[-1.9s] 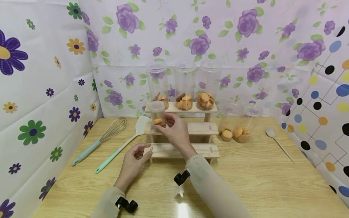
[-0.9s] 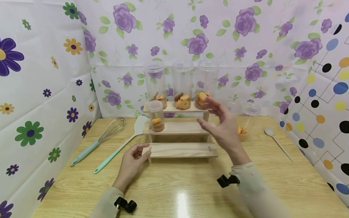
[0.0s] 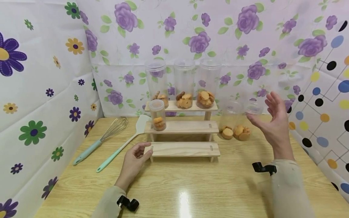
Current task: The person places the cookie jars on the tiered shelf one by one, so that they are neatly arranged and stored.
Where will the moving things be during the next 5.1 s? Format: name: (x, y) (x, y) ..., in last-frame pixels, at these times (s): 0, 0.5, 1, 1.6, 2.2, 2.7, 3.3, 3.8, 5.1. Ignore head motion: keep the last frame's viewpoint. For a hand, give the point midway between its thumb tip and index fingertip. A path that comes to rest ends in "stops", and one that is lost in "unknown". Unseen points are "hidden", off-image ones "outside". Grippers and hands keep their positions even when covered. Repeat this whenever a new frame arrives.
medium clear jar with many cookies: (248, 121) (248, 121) (248, 121) (248, 120) (264, 110) (273, 92) (232, 95) (192, 103) (185, 108)
right hand: (255, 104) (252, 116) (244, 122) (245, 123) (258, 111) (262, 99) (224, 102) (189, 108) (184, 114)

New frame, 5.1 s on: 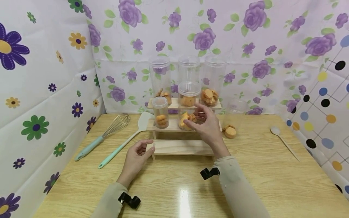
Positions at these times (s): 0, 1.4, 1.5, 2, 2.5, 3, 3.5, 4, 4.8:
medium clear jar with few cookies: (233, 119) (233, 119) (233, 119) (233, 119) (233, 119) (235, 119) (235, 119) (240, 113) (252, 94)
right hand: (187, 112) (252, 97) (254, 97) (244, 108) (235, 119) (231, 121) (230, 121) (234, 116) (240, 102)

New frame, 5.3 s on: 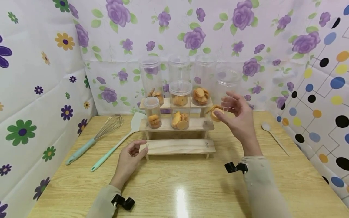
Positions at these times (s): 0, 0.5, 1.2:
medium clear jar with few cookies: (223, 96) (210, 102) (207, 106)
right hand: (217, 102) (207, 108) (205, 110)

